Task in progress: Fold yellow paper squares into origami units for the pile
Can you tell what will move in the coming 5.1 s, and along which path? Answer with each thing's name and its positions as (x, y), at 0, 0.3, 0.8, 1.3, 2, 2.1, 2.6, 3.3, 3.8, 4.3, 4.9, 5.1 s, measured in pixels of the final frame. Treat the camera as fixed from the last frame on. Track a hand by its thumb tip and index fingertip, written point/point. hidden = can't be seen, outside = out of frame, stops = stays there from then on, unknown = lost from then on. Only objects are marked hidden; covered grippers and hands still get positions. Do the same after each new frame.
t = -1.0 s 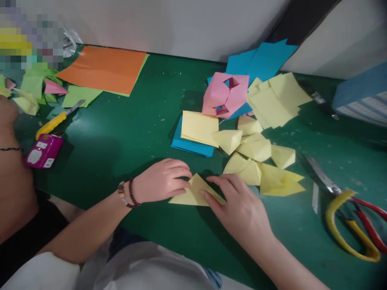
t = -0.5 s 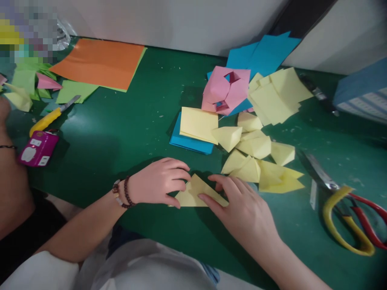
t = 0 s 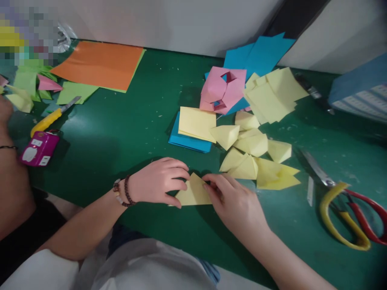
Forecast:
yellow origami paper square: (194, 192) (194, 191) (195, 192) (194, 193) (195, 190) (196, 189) (197, 193) (196, 192) (197, 193) (198, 201) (188, 208) (181, 198)
left hand: (186, 208)/(183, 190) (186, 207)/(188, 189) (186, 203)/(187, 189) (185, 200)/(187, 187) (185, 195)/(187, 189) (184, 193)/(187, 189) (184, 196)/(186, 189) (177, 206)/(189, 189) (177, 206)/(190, 190) (184, 194)/(202, 187) (170, 208)/(175, 211) (179, 225)/(169, 215)
right hand: (209, 182)/(205, 180) (208, 182)/(202, 181) (209, 183)/(202, 180) (210, 183)/(202, 180) (199, 201)/(198, 210) (194, 202)/(195, 212) (176, 220)/(174, 219) (206, 225)/(208, 222) (235, 217)/(242, 208) (211, 217)/(214, 221) (207, 221)/(196, 217) (195, 198)/(188, 193)

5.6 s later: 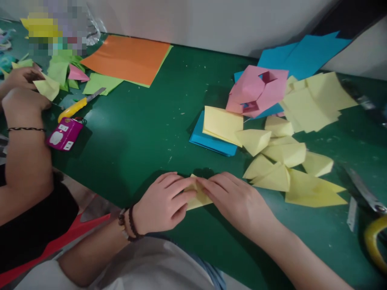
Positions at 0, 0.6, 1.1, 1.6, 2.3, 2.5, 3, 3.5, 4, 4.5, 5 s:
left hand: (186, 202)/(195, 196) (187, 204)/(196, 196) (188, 205)/(195, 199) (188, 204)/(195, 195) (190, 206)/(195, 196) (189, 205)/(196, 195) (189, 207)/(195, 196) (177, 198)/(196, 195) (180, 197)/(196, 195) (184, 204)/(195, 195) (181, 204)/(196, 195)
right hand: (210, 187)/(199, 179) (211, 186)/(197, 180) (212, 188)/(197, 181) (212, 187)/(198, 180) (209, 242)/(200, 225) (203, 242)/(196, 221) (235, 222)/(235, 217) (220, 208)/(218, 208) (179, 220)/(178, 229) (242, 208)/(242, 197) (230, 196)/(233, 196)

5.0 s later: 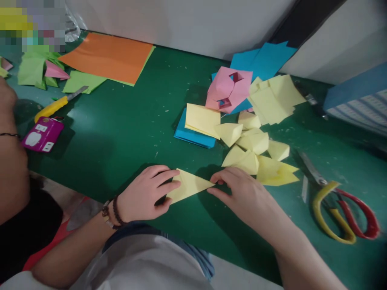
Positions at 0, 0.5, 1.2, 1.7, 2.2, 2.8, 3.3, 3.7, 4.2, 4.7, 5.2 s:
yellow origami paper square: (185, 185) (185, 185) (184, 182) (189, 179) (188, 180) (187, 185) (188, 179) (188, 180) (185, 179) (193, 182) (198, 170)
left hand: (168, 195)/(181, 185) (167, 195)/(183, 189) (173, 188)/(172, 158) (179, 181)/(180, 169) (181, 184)/(183, 174) (183, 182)/(189, 180) (185, 187)/(188, 173) (185, 186)/(190, 176) (180, 184)/(184, 174) (184, 196)/(190, 175) (178, 177)/(183, 164)
right hand: (211, 183)/(214, 183) (212, 187)/(209, 179) (208, 185)/(211, 192) (204, 184)/(209, 191) (203, 183)/(210, 194) (203, 184)/(211, 195) (198, 192)/(196, 193) (202, 186)/(212, 204) (226, 173)/(223, 179) (214, 183)/(212, 169) (217, 179)/(216, 168)

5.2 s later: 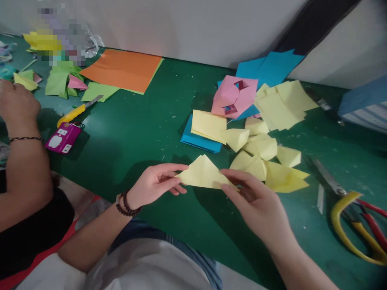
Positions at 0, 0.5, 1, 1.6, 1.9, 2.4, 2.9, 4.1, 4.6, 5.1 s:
yellow origami paper square: (203, 174) (204, 192) (195, 188) (198, 187) (196, 181) (197, 177) (195, 176) stops
left hand: (184, 179)/(189, 168) (190, 189)/(196, 184) (178, 190)/(182, 194) (182, 192)/(187, 198) (188, 189)/(187, 191) (186, 176)/(189, 173) (193, 187)/(197, 184) (192, 186)/(196, 182) (191, 186)/(195, 182) (186, 185)/(196, 181)
right hand: (222, 183)/(222, 173) (214, 192)/(220, 201) (225, 191)/(207, 183) (222, 196)/(207, 194) (209, 197)/(204, 195) (212, 175)/(210, 173) (208, 175)/(204, 174) (209, 174)/(206, 174) (208, 173)/(205, 174) (208, 176)/(204, 174)

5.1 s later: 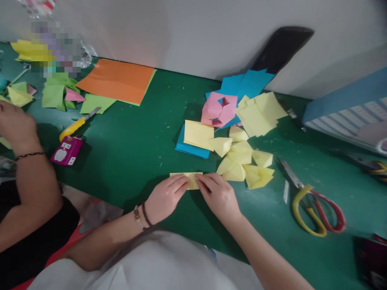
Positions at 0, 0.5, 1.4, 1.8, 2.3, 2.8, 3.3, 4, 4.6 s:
yellow origami paper square: (188, 180) (188, 180) (189, 181) (189, 180) (188, 181) (188, 181) (184, 187) (179, 198) (168, 195)
left hand: (182, 189)/(190, 184) (181, 190)/(190, 184) (179, 188)/(191, 180) (176, 188)/(191, 180) (175, 188)/(191, 179) (180, 191)/(186, 189) (180, 192)/(193, 187) (180, 202)/(185, 201) (177, 223)/(173, 194)
right hand: (200, 180)/(197, 177) (206, 187)/(202, 181) (201, 205)/(202, 200) (203, 192)/(203, 193) (174, 190)/(173, 193) (204, 185)/(206, 185) (195, 205)/(194, 208) (185, 216)/(187, 195) (186, 206)/(188, 194)

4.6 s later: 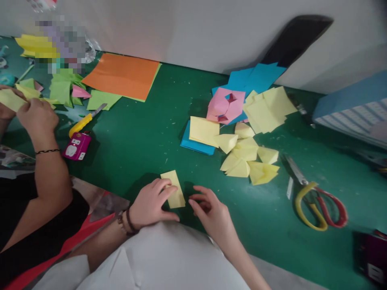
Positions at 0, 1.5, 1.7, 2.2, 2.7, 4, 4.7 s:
yellow origami paper square: (174, 189) (191, 195) (196, 187) (191, 186) (190, 183) stops
left hand: (183, 214)/(178, 189) (184, 188)/(191, 189) (177, 194)/(190, 199) (184, 195)/(186, 195) (179, 186)/(189, 184) (176, 183)/(186, 178) (177, 183)/(184, 177)
right hand: (191, 199)/(193, 188) (203, 200)/(198, 204) (210, 199)/(205, 203) (205, 198)/(204, 197) (202, 180)/(201, 179) (200, 175)/(199, 175) (200, 176)/(200, 174)

